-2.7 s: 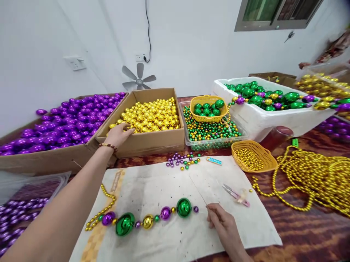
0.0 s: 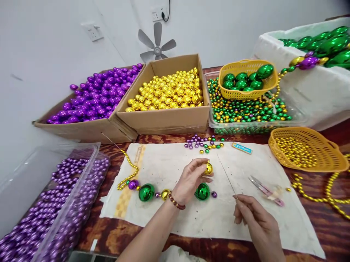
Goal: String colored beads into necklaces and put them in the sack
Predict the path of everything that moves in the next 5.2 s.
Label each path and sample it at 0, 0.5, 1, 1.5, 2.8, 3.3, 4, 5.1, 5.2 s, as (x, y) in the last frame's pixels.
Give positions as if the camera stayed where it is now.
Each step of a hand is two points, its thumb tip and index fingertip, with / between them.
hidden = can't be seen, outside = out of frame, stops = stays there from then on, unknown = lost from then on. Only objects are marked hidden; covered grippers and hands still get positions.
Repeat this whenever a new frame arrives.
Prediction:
long beading needle: (227, 176) (222, 175) (217, 182) (215, 179) (213, 165) (226, 167) (229, 166) (222, 170) (222, 170)
large gold bead: (208, 168) (199, 160) (199, 155) (202, 154) (219, 176) (231, 179) (234, 178) (229, 181) (229, 181)
left hand: (206, 165)/(208, 159) (198, 160)/(200, 156) (197, 154)/(200, 148) (201, 152)/(202, 146) (227, 182)/(223, 166) (197, 149)/(201, 147) (203, 145)/(204, 144) (210, 146)/(214, 141) (210, 146)/(214, 142)
right hand: (239, 203)/(235, 199) (238, 201)/(233, 199) (238, 205)/(231, 203) (234, 204)/(226, 201) (225, 196)/(217, 199) (239, 190)/(232, 190) (238, 190)/(234, 191) (239, 194)/(235, 199) (238, 194)/(234, 199)

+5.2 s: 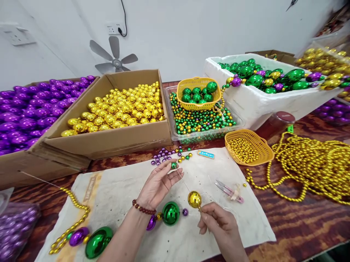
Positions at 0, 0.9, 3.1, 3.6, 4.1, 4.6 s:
long beading needle: (187, 188) (191, 186) hidden hidden (182, 177) (182, 178)
large gold bead: (194, 199) (193, 192) hidden hidden (194, 195) (192, 195)
small green bead: (174, 165) (187, 177) hidden hidden (188, 186) (187, 187)
large purple bead: hidden hidden hidden (32, 110) (160, 155) (166, 156)
left hand: (172, 165)/(176, 159) (188, 178)/(190, 174) (42, 119)/(41, 121) (28, 108)/(40, 109) (158, 154)/(163, 145) (167, 159)/(166, 149)
right hand: (203, 212)/(200, 218) (201, 202)/(198, 206) unknown

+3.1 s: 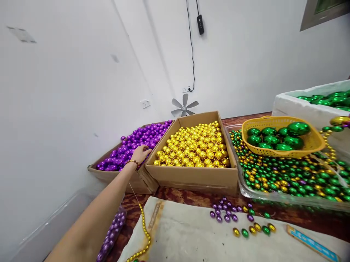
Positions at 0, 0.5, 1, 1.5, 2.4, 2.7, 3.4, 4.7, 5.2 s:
large purple bead: hidden (152, 145) (238, 212) (245, 217) (249, 217) (261, 231) (275, 253) (289, 261) (275, 260)
small gold bead: hidden hidden hidden hidden hidden hidden hidden (258, 216) (255, 223)
left hand: (150, 148)/(149, 149) (151, 144)/(154, 144) (236, 211)/(239, 198) (248, 222)/(244, 205) (245, 212)/(247, 204) (261, 230)/(258, 215) (283, 260)/(274, 240) (258, 214)/(262, 214) (252, 219)/(258, 214)

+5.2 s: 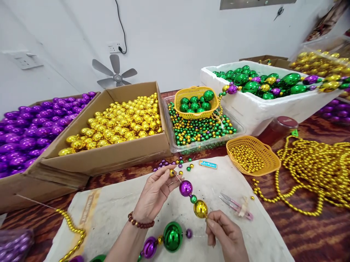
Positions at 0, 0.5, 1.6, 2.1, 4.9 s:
long beading needle: (190, 194) (191, 195) (212, 179) (245, 181) hidden
large gold bead: (201, 209) (201, 209) (194, 209) (192, 222) hidden
large purple bead: (186, 188) (186, 188) (206, 195) (208, 207) hidden
large green bead: (208, 95) (208, 95) (208, 95) (208, 95) (208, 87)
left hand: (170, 171)/(175, 166) (173, 171)/(177, 167) (213, 182)/(214, 172) (220, 197)/(220, 199) (215, 88)/(207, 84)
right hand: (210, 218)/(208, 227) (210, 218)/(208, 227) (218, 179)/(213, 178) (245, 181)/(243, 178) unknown

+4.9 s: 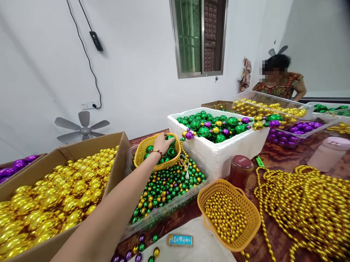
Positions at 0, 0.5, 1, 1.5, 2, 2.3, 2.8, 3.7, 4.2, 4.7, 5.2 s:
large green bead: (170, 138) (133, 255) outside outside outside outside outside outside outside outside outside
left hand: (176, 139)/(170, 135) (136, 230)/(147, 215) outside/(144, 252) outside/(141, 243) outside outside outside outside outside/(142, 261) outside outside

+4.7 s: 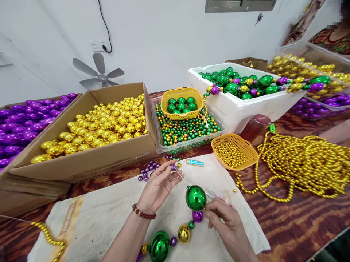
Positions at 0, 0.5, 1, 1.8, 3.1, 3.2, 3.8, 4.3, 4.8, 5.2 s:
long beading needle: (184, 182) (186, 184) (192, 183) (191, 173) (283, 80) (308, 55) (199, 125) (187, 152) (183, 167) (169, 179)
large green bead: (196, 198) (197, 199) (195, 190) (195, 189) (203, 205) (202, 205) (194, 208) (194, 208) (194, 208) hidden
small purple bead: (173, 167) (174, 168) (188, 176) (194, 184) hidden hidden (189, 194) (189, 194) (189, 194) hidden
left hand: (172, 167)/(176, 161) (173, 168)/(176, 161) (184, 175)/(189, 172) (192, 165)/(197, 167) (206, 190)/(210, 192) (205, 190)/(209, 193) (124, 130)/(128, 129) (141, 129)/(138, 126) (147, 153)/(151, 145) (146, 156)/(150, 153)
right hand: (208, 210)/(206, 219) (209, 209)/(208, 218) (204, 200)/(204, 207) (207, 179)/(203, 178) unknown

